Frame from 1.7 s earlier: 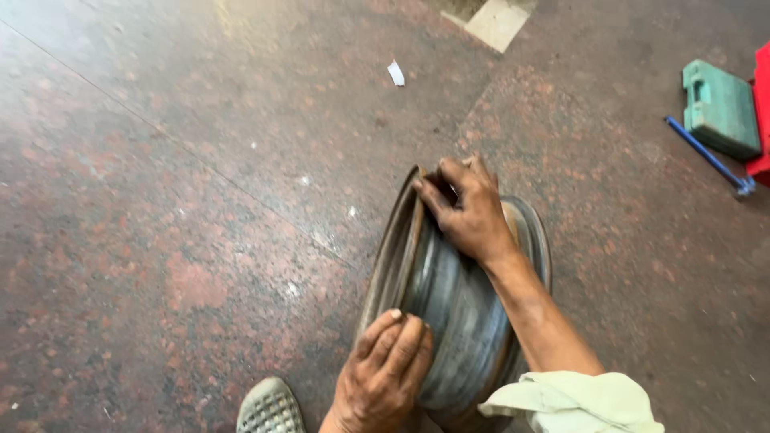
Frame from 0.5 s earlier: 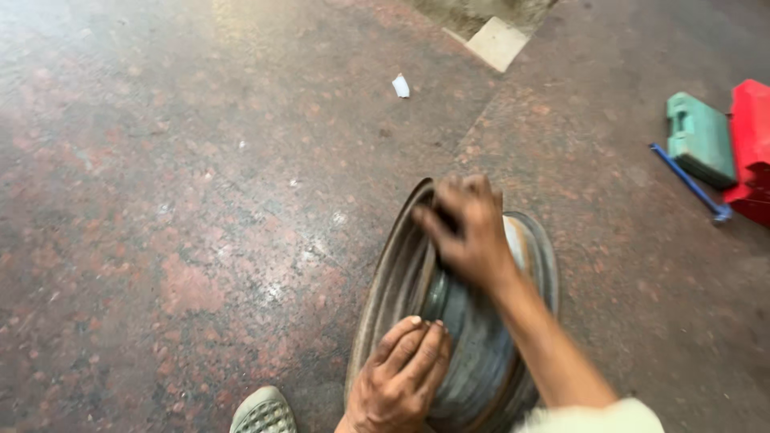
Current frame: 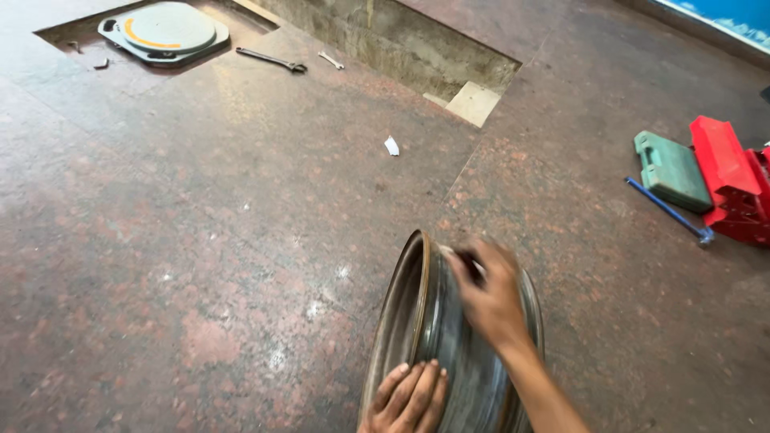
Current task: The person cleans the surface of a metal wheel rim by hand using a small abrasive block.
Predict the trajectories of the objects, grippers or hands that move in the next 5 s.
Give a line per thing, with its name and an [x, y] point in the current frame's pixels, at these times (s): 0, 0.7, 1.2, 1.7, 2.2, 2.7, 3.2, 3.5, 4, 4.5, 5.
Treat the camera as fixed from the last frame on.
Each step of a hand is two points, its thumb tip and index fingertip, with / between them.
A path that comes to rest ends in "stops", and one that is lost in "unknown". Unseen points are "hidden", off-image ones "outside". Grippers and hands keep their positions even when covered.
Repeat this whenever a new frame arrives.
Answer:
rusty steel wheel rim: [452, 358] [472, 374] [480, 390] [474, 374] [470, 375] [471, 367] [482, 362] [482, 368] [478, 374] [475, 379] [479, 366]
small dark abrasive block: [472, 268] [562, 424] [531, 319] [446, 267] [452, 298] [497, 348] [475, 384] [472, 370] [466, 352] [448, 264] [451, 266]
left hand: [433, 382]/[440, 365] [433, 389]/[413, 345] [440, 386]/[436, 342] [459, 402]/[460, 390] [469, 406]/[467, 412] [440, 395]/[443, 382] [432, 411]/[431, 397] [423, 413]/[423, 396] [421, 430]/[416, 416] [422, 430]/[423, 419] [414, 399]/[420, 381]
right hand: [450, 259]/[455, 255] [541, 393]/[534, 403] [508, 306]/[509, 312] [424, 270]/[432, 271] [430, 299]/[441, 305] [458, 331]/[466, 338] [456, 364]/[463, 364] [454, 337]/[470, 352] [450, 323]/[462, 340] [436, 262]/[445, 263] [438, 265]/[448, 267]

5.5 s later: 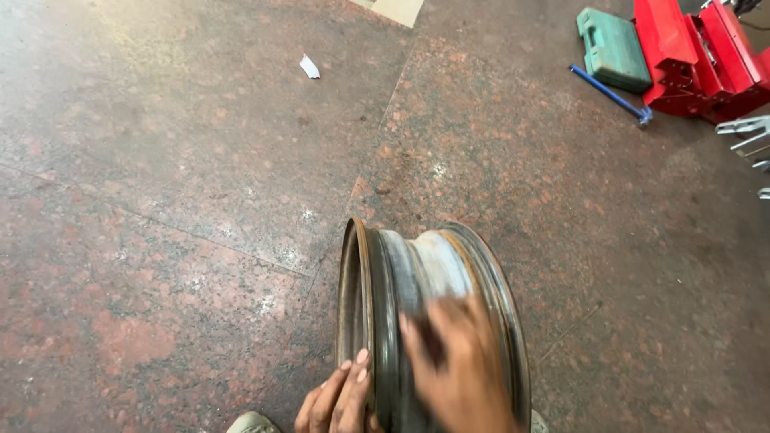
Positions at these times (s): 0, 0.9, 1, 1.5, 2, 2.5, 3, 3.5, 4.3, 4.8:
rusty steel wheel rim: [432, 337] [430, 336] [432, 327] [434, 336] [425, 324] [423, 333] [418, 328] [412, 319] [422, 315] [417, 292]
small dark abrasive block: [430, 340] [435, 344] [434, 317] [396, 225] [399, 279] [394, 261] [376, 254] [364, 339] [386, 261] [375, 190]
left hand: [364, 389]/[354, 362] [365, 385]/[358, 361] [367, 389]/[362, 364] [367, 402]/[360, 372] [354, 364]/[347, 339] [369, 409]/[341, 335] [406, 396]/[388, 375] [428, 414]/[388, 359] [420, 403]/[376, 357] [375, 360]/[344, 342]
right hand: [404, 307]/[427, 291] [404, 316]/[415, 305] [403, 316]/[414, 301] [379, 216]/[396, 209] [378, 274]/[390, 277] [370, 252]/[390, 244] [350, 268]/[367, 264] [341, 321]/[359, 307] [352, 265]/[366, 256] [349, 189]/[361, 182]

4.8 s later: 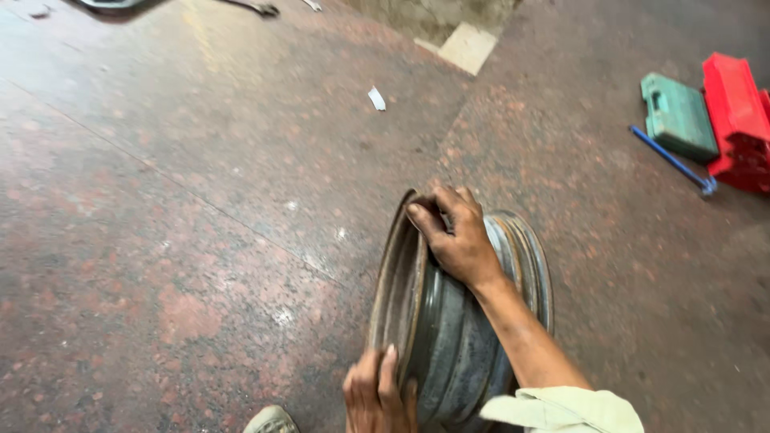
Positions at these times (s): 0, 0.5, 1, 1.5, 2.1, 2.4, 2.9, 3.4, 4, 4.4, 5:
rusty steel wheel rim: [460, 313] [449, 341] [442, 343] [451, 338] [435, 340] [443, 335] [441, 315] [442, 323] [443, 308] [450, 303] [446, 301]
small dark abrasive block: [433, 213] [433, 254] [415, 288] [416, 250] [404, 293] [418, 255] [403, 280] [419, 229] [417, 229] [425, 222] [424, 241]
left hand: [412, 374]/[387, 347] [408, 377]/[383, 329] [393, 367]/[375, 347] [403, 372]/[390, 359] [389, 374]/[374, 354] [394, 364]/[385, 343] [380, 322]/[369, 297] [402, 325]/[366, 297] [397, 320]/[372, 286] [400, 332]/[369, 300] [393, 325]/[362, 298]
right hand: [411, 209]/[421, 205] [411, 253]/[415, 259] [390, 287]/[411, 297] [392, 252]/[407, 238] [381, 271]/[393, 270] [386, 245]/[397, 244] [376, 277]/[400, 287] [403, 234]/[419, 229] [398, 234]/[416, 233] [400, 231]/[419, 233] [402, 234]/[422, 241]

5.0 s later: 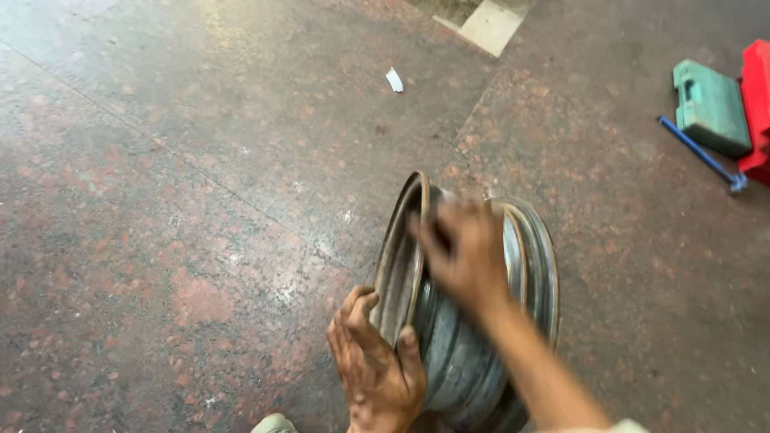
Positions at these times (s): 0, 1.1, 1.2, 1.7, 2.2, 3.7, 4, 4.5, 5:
rusty steel wheel rim: [463, 301] [465, 285] [460, 293] [462, 279] [468, 283] [469, 287] [469, 281] [462, 293] [449, 322]
small dark abrasive block: [439, 235] [437, 179] [436, 242] [452, 252] [442, 183] [449, 206] [451, 264] [443, 185] [455, 235]
left hand: [407, 325]/[373, 295] [408, 325]/[413, 316] [406, 324]/[409, 323] [403, 310]/[397, 300] [397, 321]/[397, 291] [403, 338]/[409, 300] [402, 333]/[412, 307] [399, 348]/[391, 322] [407, 357]/[379, 335]
right hand: [416, 227]/[437, 234] [416, 199]/[432, 193] [405, 229]/[424, 231] [430, 233]/[446, 242] [432, 186]/[446, 187] [434, 202]/[446, 193] [433, 250]/[445, 246] [429, 184]/[442, 181] [432, 234]/[440, 226]

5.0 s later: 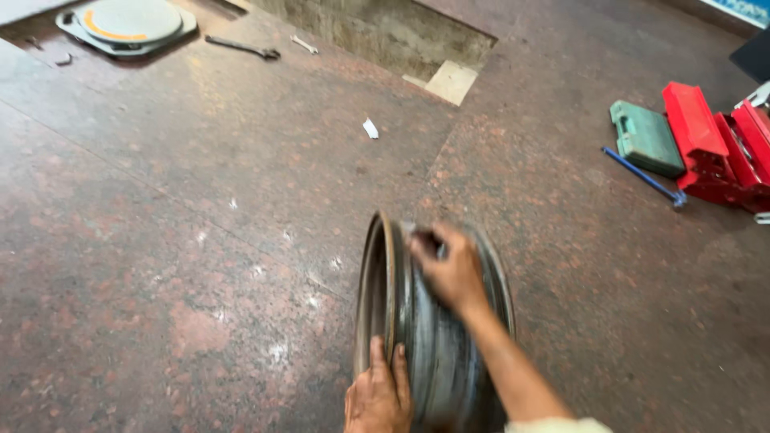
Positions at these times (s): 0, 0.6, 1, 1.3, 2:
rusty steel wheel rim: [434, 325] [441, 329] [449, 328] [442, 323] [449, 317]
small dark abrasive block: [431, 244] [421, 283] [424, 279] [412, 250] [431, 307]
left hand: [399, 356]/[375, 340] [387, 323]/[381, 289] [380, 331]/[367, 297] [374, 324]/[359, 289] [388, 314]/[373, 283]
right hand: [411, 243]/[419, 238] [408, 274]/[422, 280] [412, 271]/[422, 267] [399, 245]/[412, 249] [411, 297]/[426, 293]

